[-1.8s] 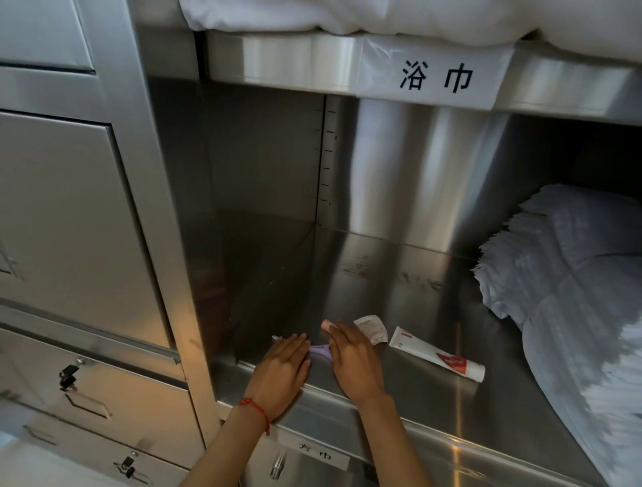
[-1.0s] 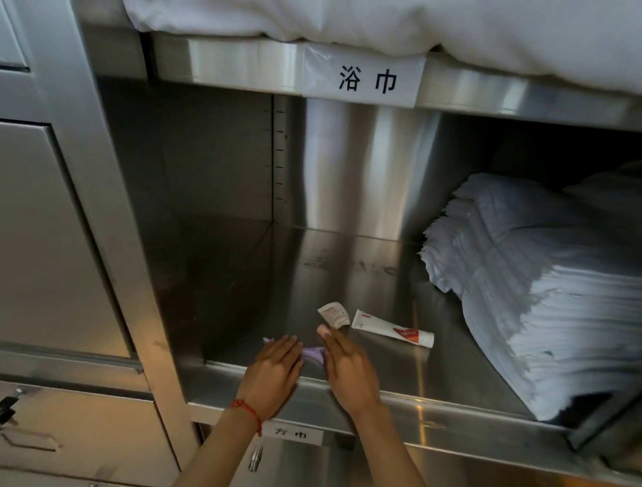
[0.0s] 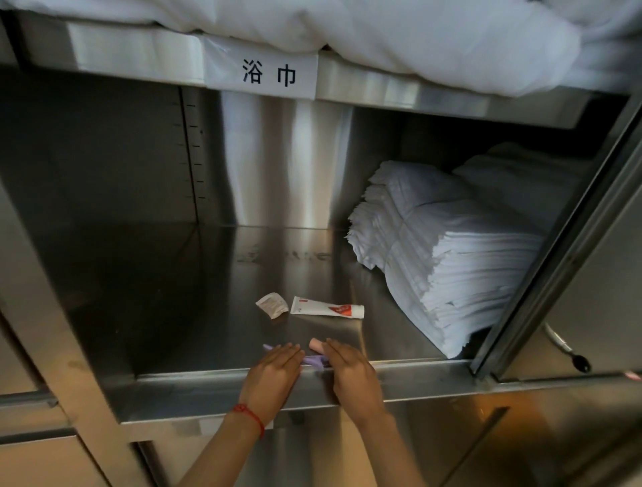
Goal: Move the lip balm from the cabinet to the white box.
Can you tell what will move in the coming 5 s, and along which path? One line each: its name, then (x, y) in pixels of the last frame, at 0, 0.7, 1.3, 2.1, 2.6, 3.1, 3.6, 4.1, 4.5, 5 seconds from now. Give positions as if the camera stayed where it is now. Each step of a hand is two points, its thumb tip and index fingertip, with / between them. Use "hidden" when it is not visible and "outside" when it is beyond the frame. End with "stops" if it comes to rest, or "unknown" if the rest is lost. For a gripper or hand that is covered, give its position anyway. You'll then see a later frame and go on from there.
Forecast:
purple toothbrush: (303, 358) (307, 365) (319, 367) (475, 384) outside outside outside outside outside outside
pink lip balm tube: (319, 346) (325, 352) (345, 356) (512, 377) outside outside outside outside outside outside
left hand: (295, 417)/(300, 374) (297, 412)/(303, 376) (304, 404)/(314, 372) (467, 385)/(475, 382) (638, 455)/(640, 450) outside outside outside outside outside
right hand: (312, 365)/(319, 334) (327, 398)/(326, 363) (353, 396)/(350, 361) (512, 416)/(513, 378) outside outside outside outside outside outside

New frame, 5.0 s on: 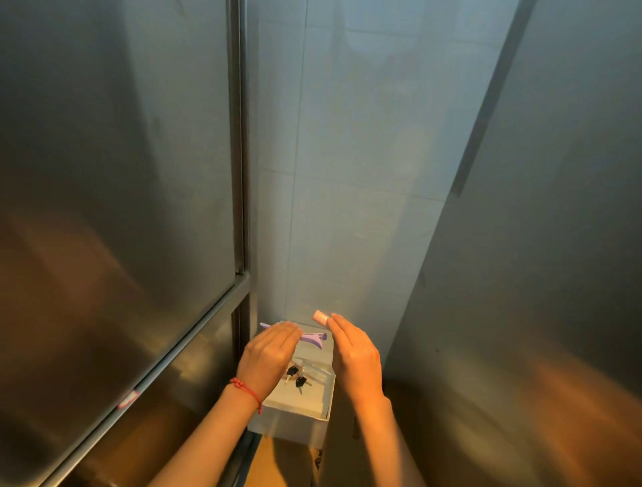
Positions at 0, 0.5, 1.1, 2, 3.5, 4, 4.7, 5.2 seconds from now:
purple toothbrush: (302, 335) (309, 316) (306, 315) (304, 349) (298, 373) (298, 381) (290, 388) (290, 388)
pink lip balm tube: (323, 318) (333, 307) (324, 304) (313, 343) (306, 372) (304, 378) (305, 393) (305, 393)
left hand: (298, 368)/(302, 338) (301, 347)/(309, 321) (295, 344)/(304, 319) (298, 373)/(302, 352) (293, 400)/(298, 381) (291, 409)/(296, 392) (289, 405)/(296, 384) (296, 390)/(300, 371)
right hand: (321, 360)/(322, 320) (340, 346)/(332, 306) (333, 333)/(324, 302) (319, 372)/(313, 347) (300, 392)/(304, 377) (297, 398)/(305, 386) (297, 411)/(305, 386) (309, 359)/(312, 348)

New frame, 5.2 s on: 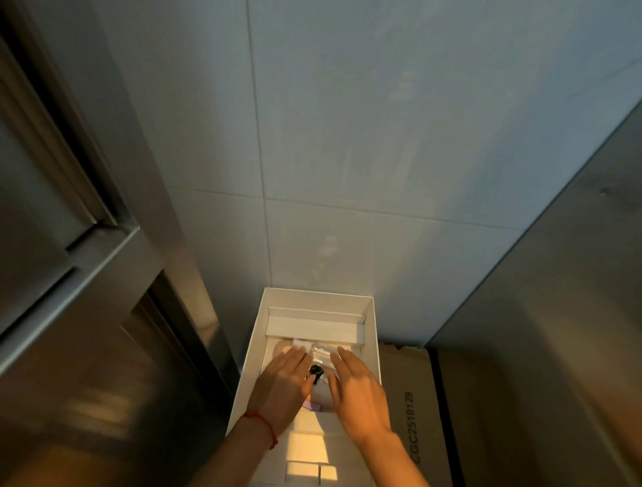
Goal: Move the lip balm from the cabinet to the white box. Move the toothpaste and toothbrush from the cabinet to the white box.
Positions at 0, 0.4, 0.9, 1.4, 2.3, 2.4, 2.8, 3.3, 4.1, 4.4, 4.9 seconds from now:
left hand: (309, 414)/(310, 378) (327, 340)/(323, 307) (345, 295)/(336, 259) (348, 249)/(334, 204) unknown
right hand: (327, 363)/(327, 338) (353, 327)/(353, 301) (372, 279)/(374, 254) (400, 210)/(405, 176) unknown

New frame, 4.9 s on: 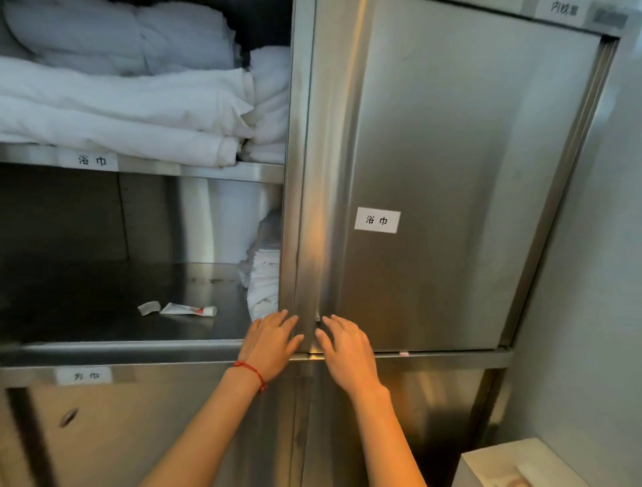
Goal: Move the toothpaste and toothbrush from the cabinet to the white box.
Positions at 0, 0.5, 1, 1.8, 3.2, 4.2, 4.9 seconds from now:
white and red toothpaste tube: (189, 310) (189, 310) (189, 310) (189, 310) (189, 310) (188, 320) (194, 332)
small white packet: (149, 307) (149, 307) (149, 307) (149, 307) (150, 308) (147, 317) (151, 323)
left hand: (302, 331)/(297, 307) (227, 323)/(223, 299) (162, 311)/(163, 289) (137, 305)/(139, 287) (155, 311)/(158, 298) (156, 319)/(157, 303) (162, 326)/(164, 308)
right hand: (318, 326)/(323, 310) (241, 317)/(249, 301) (176, 304)/(187, 291) (152, 300)/(159, 286) (177, 319)/(178, 301) (172, 323)/(177, 309) (172, 340)/(181, 326)

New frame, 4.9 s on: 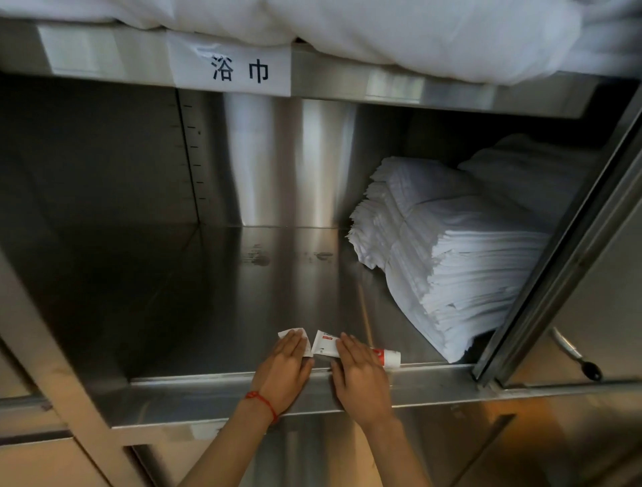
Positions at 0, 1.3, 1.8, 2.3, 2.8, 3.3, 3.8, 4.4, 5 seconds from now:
white and red toothpaste tube: (356, 352) (373, 368) (405, 376) (499, 411) outside outside outside outside outside
small white packet: (295, 340) (306, 358) (332, 358) (421, 375) (558, 424) outside outside outside outside
left hand: (313, 346)/(305, 315) (300, 418)/(310, 378) (325, 377)/(340, 366) (395, 414)/(424, 383) (520, 464)/(568, 440) outside outside outside outside
right hand: (331, 366)/(335, 343) (369, 384)/(356, 362) (383, 407)/(385, 370) (474, 441)/(479, 398) outside outside outside outside outside

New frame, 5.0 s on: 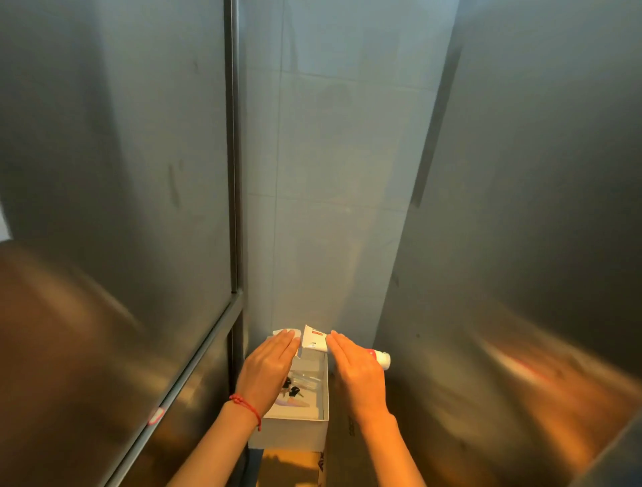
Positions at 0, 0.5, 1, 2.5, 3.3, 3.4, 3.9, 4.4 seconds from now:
white and red toothpaste tube: (346, 349) (343, 323) (340, 323) (317, 356) (304, 364) (304, 367) (302, 379) (302, 385)
small white packet: (288, 338) (290, 319) (293, 320) (282, 356) (282, 371) (282, 373) (271, 383) (275, 388)
left hand: (294, 393)/(298, 349) (295, 365)/(299, 327) (295, 363)/(300, 328) (282, 379)/(287, 358) (286, 395)/(286, 373) (287, 398)/(286, 376) (282, 412)/(281, 390) (282, 425)/(281, 405)
right hand: (324, 384)/(328, 344) (324, 355)/(326, 322) (331, 351)/(327, 321) (310, 378)/(305, 354) (299, 387)/(295, 364) (298, 391)/(295, 368) (287, 392)/(292, 368) (286, 397)/(291, 375)

